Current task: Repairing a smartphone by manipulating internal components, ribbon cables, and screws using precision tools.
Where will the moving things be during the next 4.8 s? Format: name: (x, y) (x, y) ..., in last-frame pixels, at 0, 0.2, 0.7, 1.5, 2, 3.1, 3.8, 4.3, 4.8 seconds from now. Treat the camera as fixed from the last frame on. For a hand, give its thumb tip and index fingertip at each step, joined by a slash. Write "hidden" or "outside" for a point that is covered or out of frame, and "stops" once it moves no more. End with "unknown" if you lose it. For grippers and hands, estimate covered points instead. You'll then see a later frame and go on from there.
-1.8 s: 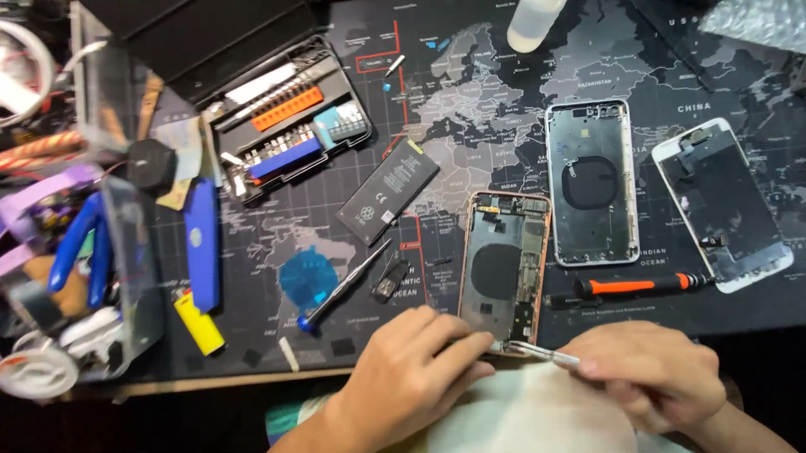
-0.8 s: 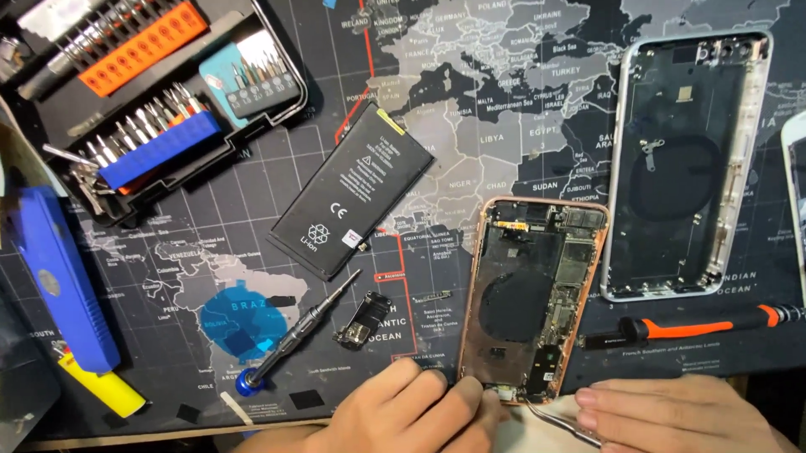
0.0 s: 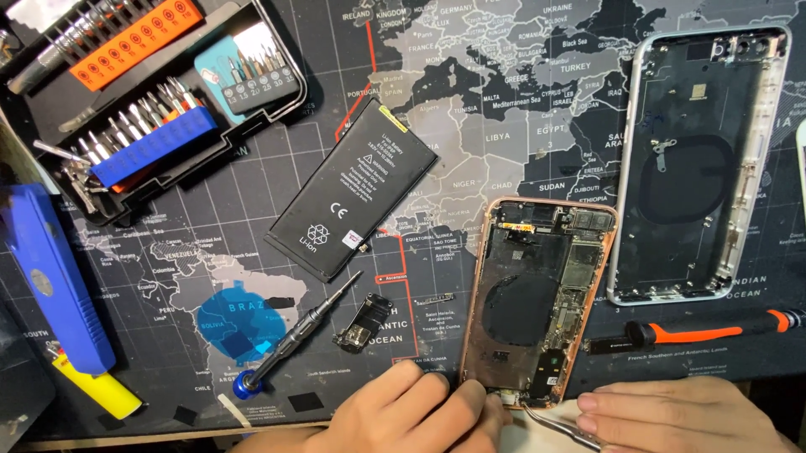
curved metal tweezers: (583, 438) (580, 437) (591, 437) (602, 441) (613, 432) outside outside outside (565, 419)
opened rose-gold phone chassis with logic board: (538, 303) (537, 303) (537, 306) (532, 312) (531, 323) (531, 334) (528, 318) (530, 313) (530, 310)
left hand: (502, 403)/(485, 415) (504, 406)/(487, 415) (499, 403)/(484, 418) (500, 399)/(486, 416) (504, 448)/(502, 402) (511, 439)/(511, 407) (512, 407)/(494, 420) (512, 403)/(480, 431) (523, 421)/(529, 409)
right hand: outside/(578, 422) outside/(579, 421) outside/(601, 451) outside outside/(613, 439) outside/(583, 448) (584, 450)/(569, 449) (578, 441)/(571, 444) (581, 447)/(566, 434)

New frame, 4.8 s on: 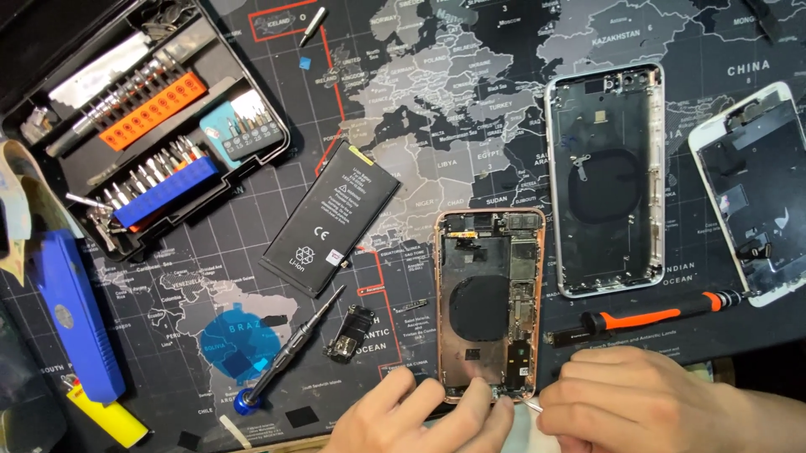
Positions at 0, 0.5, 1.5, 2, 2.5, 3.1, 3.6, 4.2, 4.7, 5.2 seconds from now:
curved metal tweezers: (539, 409) (538, 409) (532, 404) (530, 400) (541, 408) (593, 436) (601, 437) (588, 417) (614, 433) (626, 423)
left hand: (499, 412)/(503, 400) (509, 423)/(509, 398) (483, 395)/(505, 393) (494, 402)/(495, 397) (478, 395)/(502, 397) (474, 388)/(502, 394) (484, 403)/(493, 402) (467, 417)/(473, 400) (482, 403)/(483, 409) (487, 402)/(495, 402)
right hand: (554, 432)/(542, 424) (555, 430)/(544, 427) (532, 422)/(573, 432) (528, 414)/(579, 426) (550, 432)/(548, 422) (554, 429)/(548, 431) (554, 425)/(545, 433) (563, 425)/(531, 408) (572, 428)/(563, 418) (587, 432)/(564, 421)

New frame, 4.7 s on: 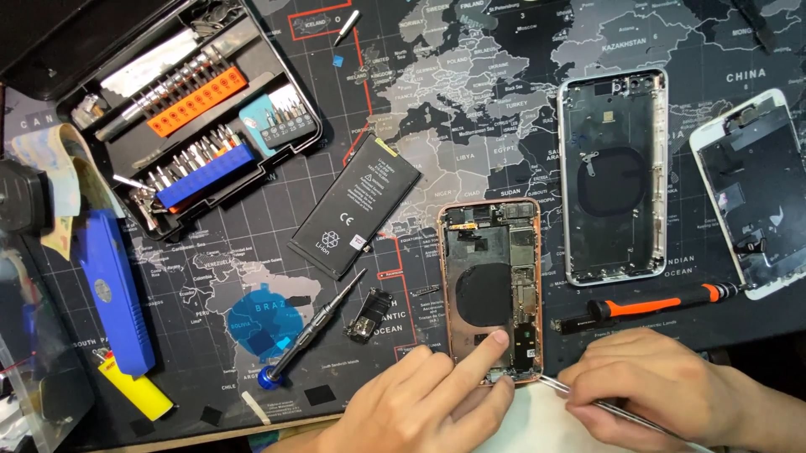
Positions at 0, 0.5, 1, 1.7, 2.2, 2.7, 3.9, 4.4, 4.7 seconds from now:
curved metal tweezers: (617, 411) (629, 403) (625, 400) (574, 396) (583, 402) (606, 379) (587, 365) stops
left hand: (493, 380)/(494, 386) (497, 380)/(506, 380) (498, 380)/(506, 377) (498, 386)/(497, 363) (502, 379)/(487, 367) (505, 387)/(480, 362) (510, 397)/(478, 368) (523, 418)/(476, 371) (524, 401)/(476, 375)
right hand: (577, 408)/(569, 398) (591, 411)/(569, 402) (586, 412)/(563, 401) (600, 426)/(571, 409) (608, 439)/(580, 417) (619, 402)/(596, 383) (545, 358)/(546, 337) stops

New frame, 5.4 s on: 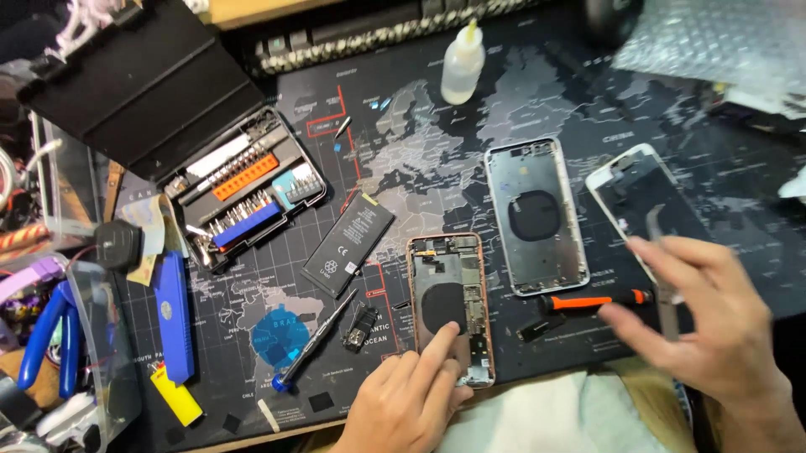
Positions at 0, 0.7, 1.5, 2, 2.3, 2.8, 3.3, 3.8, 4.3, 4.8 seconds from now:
curved metal tweezers: (665, 283) (621, 274) (615, 271) stops
orange and black precision screwdriver: (597, 301) (588, 306) (586, 252) (519, 294) (533, 299) (505, 329) (500, 327) (501, 324) (494, 334) (493, 335)
left hand: (472, 390)/(444, 372) (460, 391)/(445, 367) (486, 408)/(466, 339) (489, 403)/(466, 331) (490, 402)/(466, 329) (488, 400)/(451, 354) (473, 404)/(450, 355) (476, 403)/(449, 355) (471, 398)/(448, 359) (470, 397)/(445, 365)
right hand: (605, 308)/(642, 245) (602, 301)/(597, 288) (562, 281)/(636, 181) (497, 316)/(551, 286) (514, 310)/(509, 287) (477, 346)/(528, 340) (484, 352)/(462, 325) (486, 348)/(479, 319) (473, 364)/(486, 334) (489, 372)/(478, 340)

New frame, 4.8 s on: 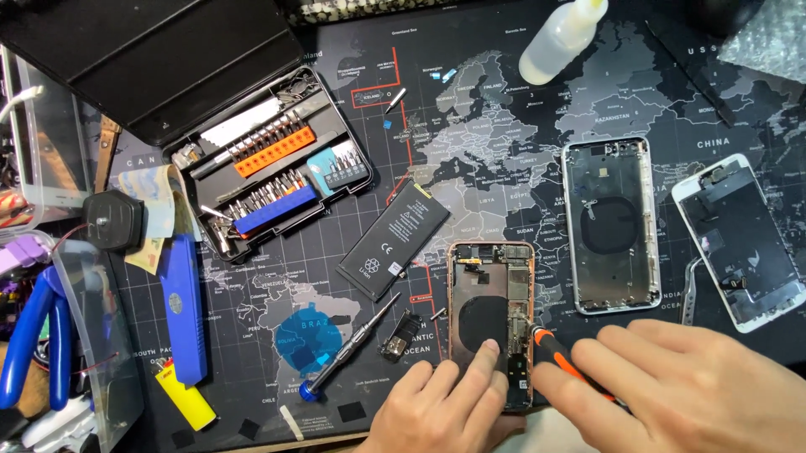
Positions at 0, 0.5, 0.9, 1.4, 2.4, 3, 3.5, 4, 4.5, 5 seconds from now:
orange and black precision screwdriver: (569, 365) (576, 351) (589, 349) (594, 355) (608, 345) (778, 253) outside (788, 256) (785, 261) (793, 269)
left hand: (531, 427)/(491, 382) (503, 389)/(496, 384) (531, 422)/(521, 349) (535, 423)/(521, 345) (540, 424)/(523, 345) (571, 417)/(532, 346) (650, 284)/(630, 249) (664, 286)/(663, 275) (656, 285)/(666, 280) (655, 293)/(665, 285)
right hand: (564, 408)/(546, 365) (586, 395)/(549, 351) (577, 420)/(565, 344) (600, 391)/(569, 351) (653, 394)/(600, 350) outside outside outside outside outside

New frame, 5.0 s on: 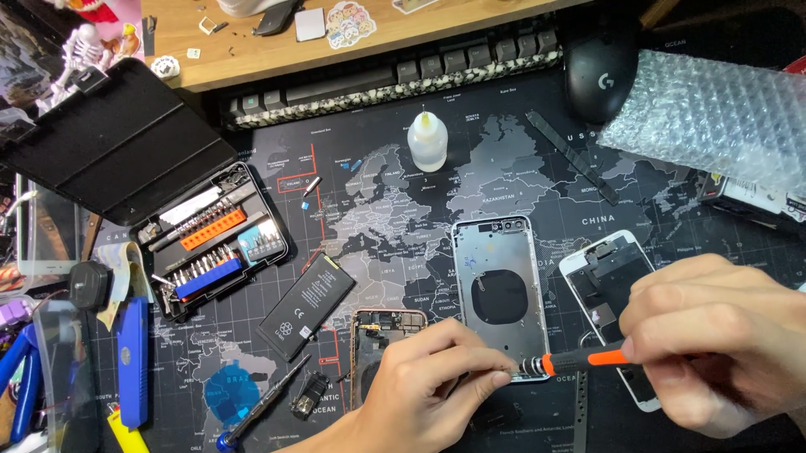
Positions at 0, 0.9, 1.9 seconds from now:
orange and black precision screwdriver: (604, 359) (602, 358) (626, 345)
left hand: (505, 371)/(512, 364) (509, 378)/(513, 364) (518, 389)/(507, 348)
right hand: (643, 336)/(629, 346) (632, 341)/(626, 347) (677, 358)/(662, 316)

